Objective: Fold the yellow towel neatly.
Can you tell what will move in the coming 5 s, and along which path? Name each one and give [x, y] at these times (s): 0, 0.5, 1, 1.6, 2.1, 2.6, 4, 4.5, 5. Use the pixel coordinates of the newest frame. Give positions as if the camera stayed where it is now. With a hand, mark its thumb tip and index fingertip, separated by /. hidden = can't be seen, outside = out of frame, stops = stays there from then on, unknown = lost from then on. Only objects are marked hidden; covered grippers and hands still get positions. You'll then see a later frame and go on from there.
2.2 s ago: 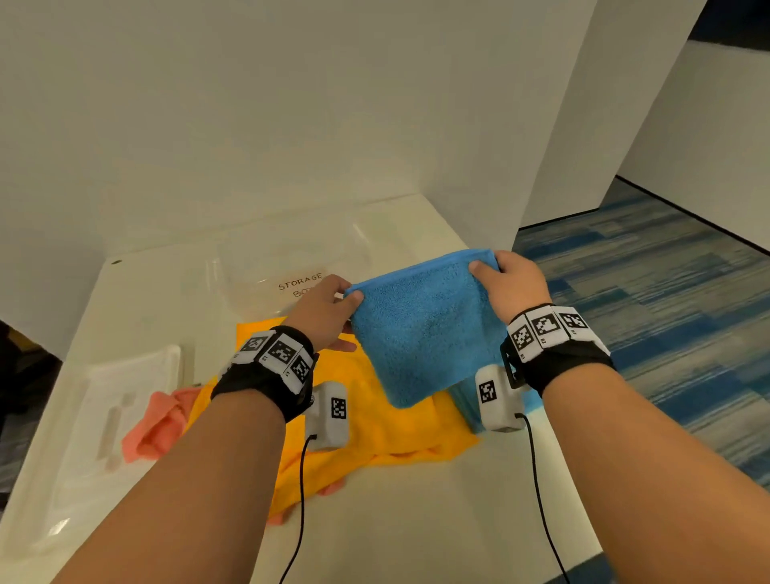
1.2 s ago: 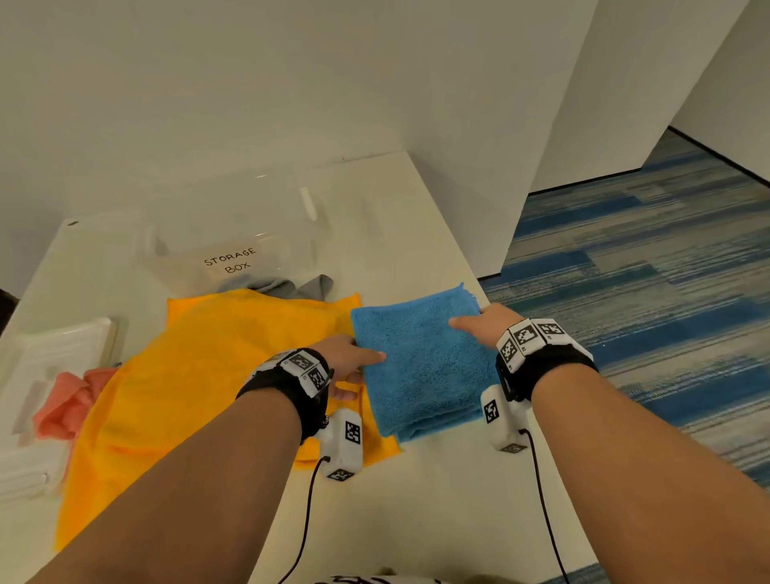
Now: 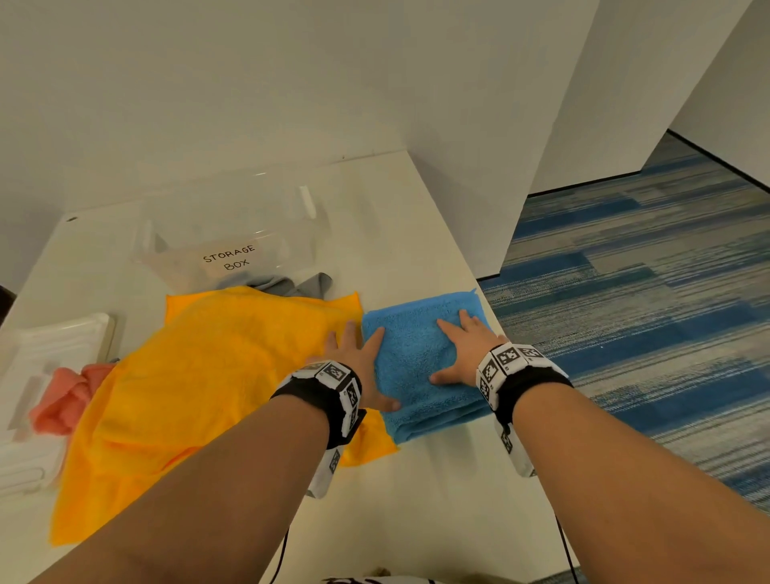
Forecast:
yellow towel: [229, 359] [229, 359] [229, 359] [154, 390] [145, 385] [58, 394] [81, 349] [63, 288] [7, 295]
left hand: [398, 409]/[381, 326] [357, 371]/[336, 311] [213, 379]/[193, 349] [138, 396]/[115, 393] [111, 347]/[109, 342] [81, 321]/[97, 312] [119, 292]/[97, 314] [17, 268]/[26, 294] outside/[1, 197]
right hand: [428, 379]/[441, 316] [399, 326]/[419, 298] [291, 360]/[310, 335] [245, 386]/[281, 357] [242, 359]/[274, 335] [137, 359]/[160, 349] [155, 233]/[168, 235] [183, 117]/[201, 121] [139, 167]/[157, 173]

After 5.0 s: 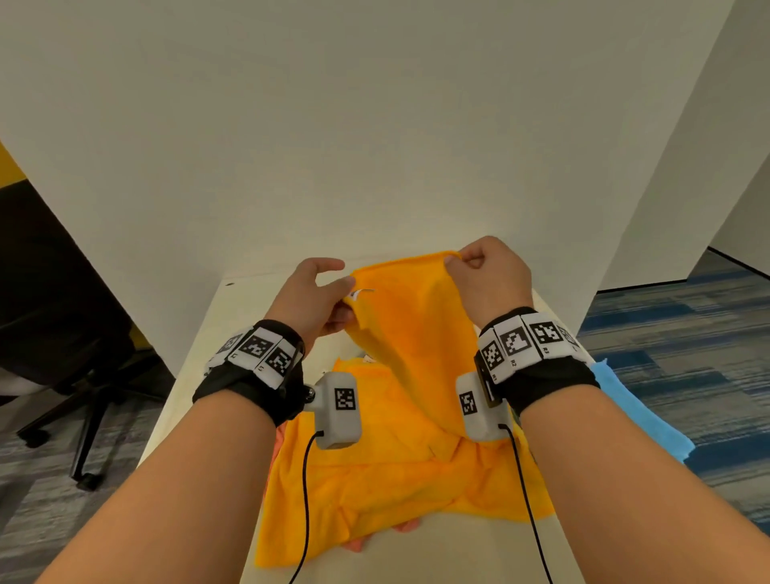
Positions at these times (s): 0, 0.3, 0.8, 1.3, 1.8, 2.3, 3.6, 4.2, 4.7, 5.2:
yellow towel: [415, 323] [399, 349] [389, 346] [400, 304] [404, 288] [391, 286] [379, 344] [349, 329] [340, 317] [324, 320]
left hand: [349, 278]/[345, 264] [349, 271]/[350, 260] [339, 274]/[340, 264] [352, 281]/[357, 302] [315, 216]/[331, 205] [305, 195]/[307, 175] [359, 241]/[360, 248] [331, 204]/[347, 203] [278, 172]/[290, 168] [215, 182]/[226, 185]
right hand: [452, 252]/[457, 257] [392, 282]/[392, 287] [365, 289]/[371, 281] [414, 224]/[406, 218] [484, 185]/[480, 178] [495, 179]/[486, 170] [383, 241]/[386, 234] [366, 306]/[368, 284] [373, 364]/[405, 370] [419, 374]/[439, 376]

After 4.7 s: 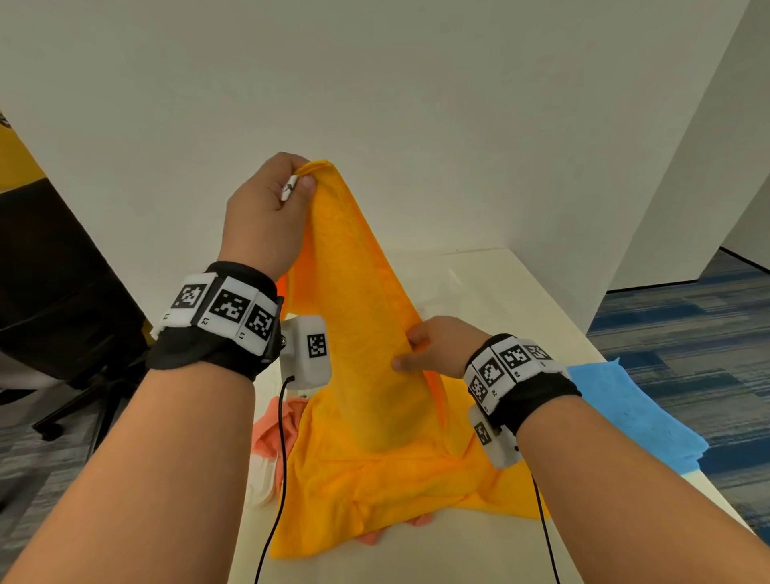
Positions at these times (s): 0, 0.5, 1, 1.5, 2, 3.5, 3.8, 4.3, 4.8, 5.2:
yellow towel: [359, 313] [342, 316] [353, 319] [361, 331] [368, 332] [384, 343] [392, 357] [403, 361] stops
left hand: [302, 172]/[312, 167] [240, 181]/[249, 184] [213, 251]/[214, 258] [215, 280]/[217, 292] [224, 287]/[224, 296] [271, 277]/[273, 288] [356, 286]/[351, 294] [393, 287]/[392, 295] [375, 274]/[400, 293] [392, 294]/[395, 294]
right hand: [389, 360]/[421, 366] [433, 371]/[454, 372] [473, 307]/[475, 313] [493, 276]/[491, 302] [499, 271]/[510, 285] [487, 257]/[492, 271] [426, 272]/[429, 277] [400, 283]/[406, 284] [403, 275]/[402, 284] [408, 293]/[404, 288]

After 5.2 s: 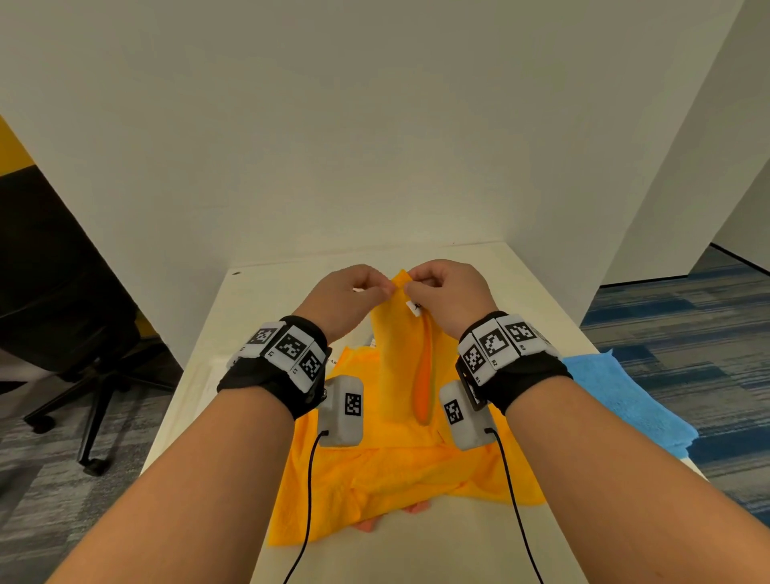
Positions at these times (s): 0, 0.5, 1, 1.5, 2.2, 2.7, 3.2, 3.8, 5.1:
yellow towel: [403, 347] [373, 337] [373, 335] [365, 346] [396, 334] [393, 342] [409, 344] [414, 362] [581, 390]
left hand: [391, 283]/[393, 284] [374, 280]/[377, 281] [327, 258]/[329, 263] [382, 288]/[389, 287] [343, 310]/[327, 317] [340, 281]/[335, 281] [364, 335]/[364, 307] [381, 342]/[372, 309] [524, 388]/[507, 355]
right hand: [407, 283]/[402, 278] [398, 319]/[401, 302] [437, 299]/[436, 306] [386, 335]/[398, 287] [437, 283]/[447, 282] [444, 296]/[446, 310] [470, 297]/[475, 310] [479, 308]/[479, 323] [601, 362]/[603, 363]

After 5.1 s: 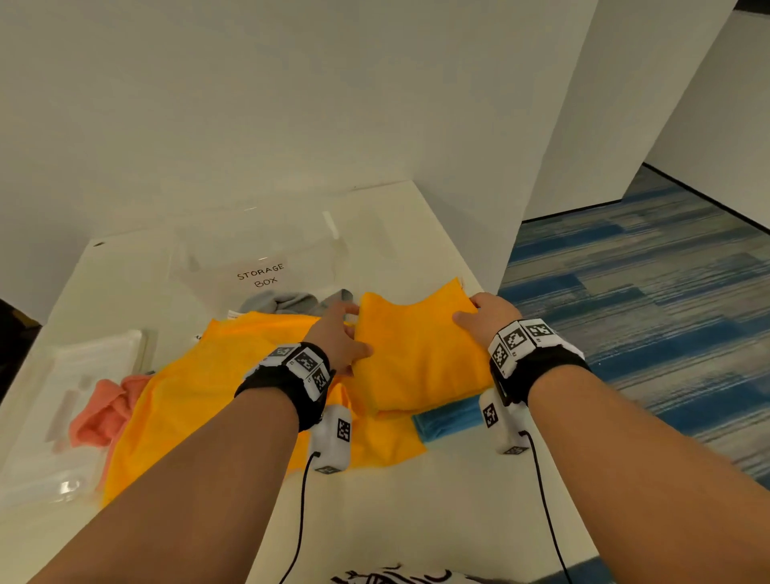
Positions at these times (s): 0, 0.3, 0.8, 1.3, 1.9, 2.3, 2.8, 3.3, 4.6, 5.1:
yellow towel: [419, 349] [447, 340] [460, 346] [461, 350] [448, 352] stops
yellow towel: [223, 367] [223, 367] [223, 367] [223, 367] [223, 367] [223, 367] [223, 367] [213, 383] [170, 368] [195, 342]
left hand: [372, 350]/[361, 314] [399, 352]/[383, 321] [418, 372]/[390, 328] [426, 379]/[396, 305] [415, 389]/[391, 323] [346, 359]/[327, 321] [229, 389]/[203, 366] [190, 385]/[173, 390] [182, 249]/[179, 295] [180, 280]/[165, 287]
right hand: [457, 313]/[464, 312] [474, 304]/[481, 298] [499, 339]/[508, 340] [482, 330]/[492, 302] [448, 358]/[472, 321] [399, 335]/[416, 310] [318, 368]/[335, 347] [278, 392]/[308, 367] [190, 325]/[192, 284] [265, 262]/[282, 278]

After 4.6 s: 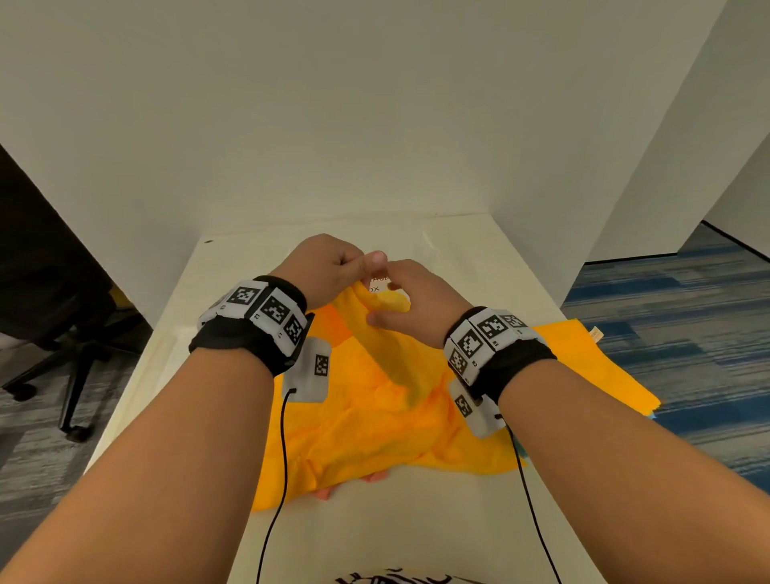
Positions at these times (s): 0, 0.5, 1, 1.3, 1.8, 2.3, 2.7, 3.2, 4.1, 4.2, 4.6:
yellow towel: [387, 343] [390, 327] [394, 284] [395, 300] [399, 321] [389, 321] [390, 333] [390, 331] [400, 223] [408, 233] [411, 254]
left hand: [382, 249]/[365, 287] [360, 275]/[340, 280] [285, 217]/[266, 249] [313, 229]/[311, 248] [362, 261]/[376, 255] [353, 257]/[357, 252] [366, 260]/[368, 256] [372, 262]/[375, 264] [337, 157]/[349, 162] [339, 160]/[353, 160] [342, 167]/[348, 157]
right hand: [369, 314]/[366, 280] [424, 269]/[438, 284] [500, 225]/[506, 230] [477, 236]/[485, 232] [412, 261]/[421, 247] [422, 266]/[409, 264] [382, 265]/[387, 260] [390, 259]/[383, 255] [507, 172]/[502, 164] [511, 171]/[505, 163] [512, 166]/[506, 157]

